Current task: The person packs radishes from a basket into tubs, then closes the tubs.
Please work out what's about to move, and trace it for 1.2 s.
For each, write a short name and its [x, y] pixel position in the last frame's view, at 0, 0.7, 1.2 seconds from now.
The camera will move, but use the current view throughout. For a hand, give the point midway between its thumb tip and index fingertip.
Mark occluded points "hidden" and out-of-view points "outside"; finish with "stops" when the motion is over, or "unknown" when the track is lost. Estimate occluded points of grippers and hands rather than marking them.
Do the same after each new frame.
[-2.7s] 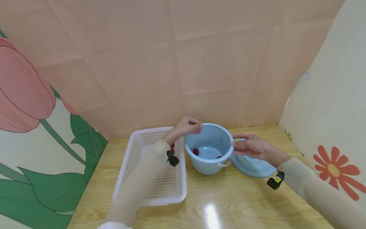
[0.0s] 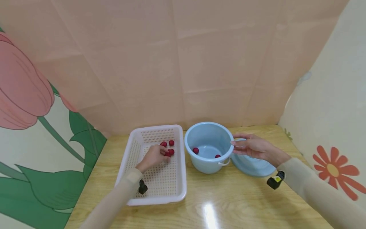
small red radish: [168, 154] [174, 139] [179, 132]
left hand: [176, 156] [182, 141] [187, 133]

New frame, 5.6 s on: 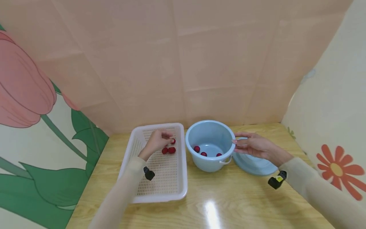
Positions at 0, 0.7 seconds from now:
left hand: [179, 138] [172, 151]

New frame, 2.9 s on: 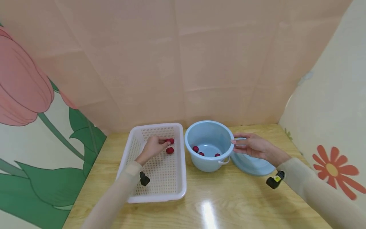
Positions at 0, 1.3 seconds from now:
small red radish: [168, 141] [188, 125]
left hand: [176, 142] [196, 126]

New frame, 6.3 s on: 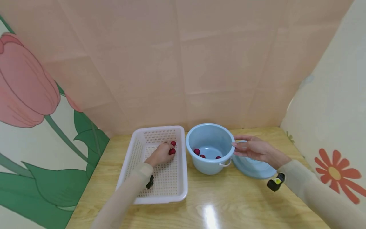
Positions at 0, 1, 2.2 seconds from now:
larger red radish: [172, 151] [172, 149] [178, 134]
left hand: [181, 152] [182, 151] [186, 134]

